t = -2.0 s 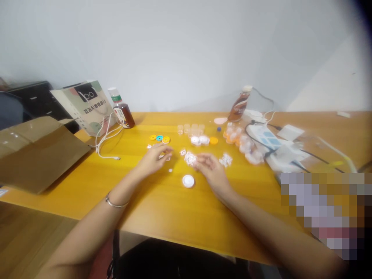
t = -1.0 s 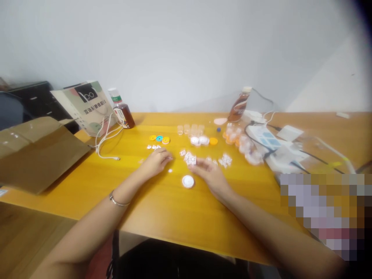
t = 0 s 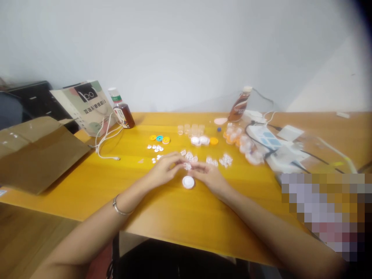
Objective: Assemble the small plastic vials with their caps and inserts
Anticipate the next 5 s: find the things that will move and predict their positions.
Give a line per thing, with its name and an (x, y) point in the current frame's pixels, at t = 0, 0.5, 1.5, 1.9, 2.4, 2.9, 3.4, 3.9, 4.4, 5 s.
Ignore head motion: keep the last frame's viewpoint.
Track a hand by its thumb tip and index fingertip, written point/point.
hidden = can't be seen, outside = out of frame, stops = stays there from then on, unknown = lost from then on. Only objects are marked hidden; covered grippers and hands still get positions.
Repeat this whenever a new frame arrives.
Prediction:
white and orange round base: (188, 182) (188, 182) (188, 181) (189, 180) (190, 181) (189, 176) (191, 170) (192, 169) (194, 169) (192, 172)
white plastic insert: (187, 166) (188, 166) (185, 168) (187, 177) (189, 180) (188, 175) (191, 167) (191, 167) (193, 166) hidden
clear plastic vial: (180, 130) (180, 130) (180, 130) (180, 130) (180, 130) (180, 130) (180, 130) (179, 128) (190, 151) (191, 164)
left hand: (184, 165)/(189, 165) (185, 164)/(192, 162) (185, 167)/(186, 167) (189, 180)/(192, 179) (189, 182)/(192, 183) (186, 177)/(188, 175) (178, 135)/(177, 130) (181, 127)/(179, 125) (184, 151)/(187, 143) (187, 166)/(189, 157)
right hand: (188, 171)/(186, 166) (189, 171)/(187, 166) (188, 183)/(189, 172) (188, 186)/(191, 180) (188, 186)/(190, 181) (186, 183)/(185, 175) (191, 177)/(187, 165) (191, 175)/(189, 171) (194, 169)/(191, 171) (190, 175)/(189, 177)

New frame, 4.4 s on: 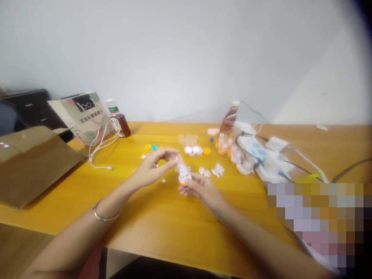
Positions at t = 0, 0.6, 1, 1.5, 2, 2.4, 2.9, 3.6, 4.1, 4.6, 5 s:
clear plastic vial: (180, 163) (181, 175) stops
left hand: (175, 161)/(179, 154) (179, 176)/(181, 168) (182, 176)/(177, 172) (177, 170)/(181, 166) (177, 177)/(184, 170) (180, 179)/(182, 175) (177, 179)/(184, 172) (184, 177)/(173, 176) (178, 174)/(183, 173) (178, 175)/(181, 163) (176, 175)/(180, 167)
right hand: (185, 179)/(182, 181) (181, 185)/(180, 187) (181, 187)/(179, 187) (184, 182)/(183, 190) (181, 187)/(179, 188) (181, 188)/(178, 187) (181, 186)/(180, 190) (181, 186)/(180, 188) (183, 183)/(182, 189) (180, 186)/(178, 188) (179, 187)/(179, 187)

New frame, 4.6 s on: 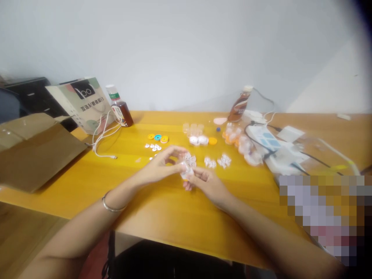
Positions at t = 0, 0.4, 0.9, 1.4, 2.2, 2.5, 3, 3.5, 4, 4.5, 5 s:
white and orange round base: (188, 174) (188, 173) (187, 174) (187, 174) (191, 171) (192, 168) (196, 172) (198, 172) (194, 167) (193, 167) (197, 169)
left hand: (184, 165)/(187, 152) (182, 165)/(186, 157) (179, 164)/(185, 153) (181, 166)/(186, 158) (187, 162)/(187, 158) (195, 172)/(192, 172) (195, 174)/(194, 171) (201, 174)/(198, 174) (197, 169)/(195, 169) (193, 170)/(193, 164) (195, 172)/(195, 169)
right hand: (186, 176)/(184, 178) (185, 177)/(184, 177) (185, 177)/(184, 179) (185, 177)/(184, 179) (194, 167)/(188, 176) (199, 166)/(190, 176) (200, 161)/(192, 178) (200, 161)/(199, 180) (201, 160)/(191, 172) (193, 170)/(190, 163) (200, 158)/(193, 174)

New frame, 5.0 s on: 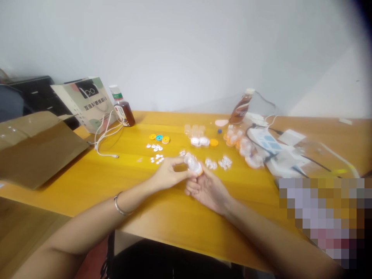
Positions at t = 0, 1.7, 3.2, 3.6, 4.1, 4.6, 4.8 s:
orange round cap with hole: (153, 136) (153, 136) (153, 136) (150, 138) (151, 138) (184, 181) (184, 183)
left hand: (195, 173)/(196, 169) (145, 137)/(149, 134) (149, 140)/(151, 134) (150, 141)/(149, 141) (154, 142)/(151, 139) (184, 189)/(193, 178) (186, 194)/(192, 181)

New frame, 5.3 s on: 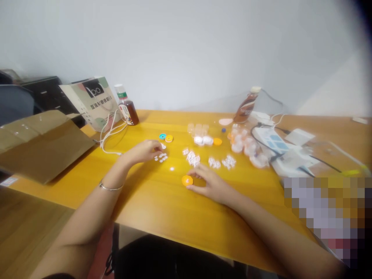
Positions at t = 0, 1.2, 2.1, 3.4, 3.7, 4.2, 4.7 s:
left hand: (162, 152)/(163, 154) (153, 158)/(153, 158) (143, 156)/(144, 158) (187, 180)/(188, 180) (187, 177)/(188, 177) stops

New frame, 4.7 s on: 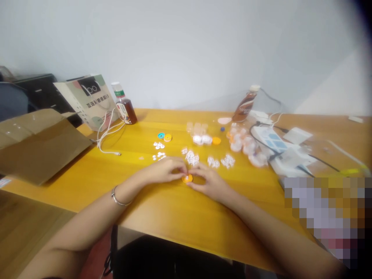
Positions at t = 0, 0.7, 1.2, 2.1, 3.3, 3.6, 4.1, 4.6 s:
orange round cap with hole: (187, 178) (187, 178) (187, 179) (187, 180) (193, 164) (193, 166) (189, 169) (188, 172)
small white plastic piece: (187, 177) (188, 176) (187, 176) hidden (193, 164) (193, 165) (190, 168) hidden
left hand: (184, 176)/(187, 177) (179, 182)/(190, 178) (178, 182)/(189, 178) (186, 176)/(187, 177) (155, 155)/(156, 156) (155, 156)/(156, 157) (180, 169)/(186, 166) (180, 169)/(187, 172)
right hand: (189, 182)/(186, 177) (191, 181)/(187, 178) (191, 181)/(187, 179) (190, 181)/(186, 181) (195, 172)/(192, 157) (194, 174)/(192, 158) (190, 177)/(186, 166) (188, 179)/(185, 169)

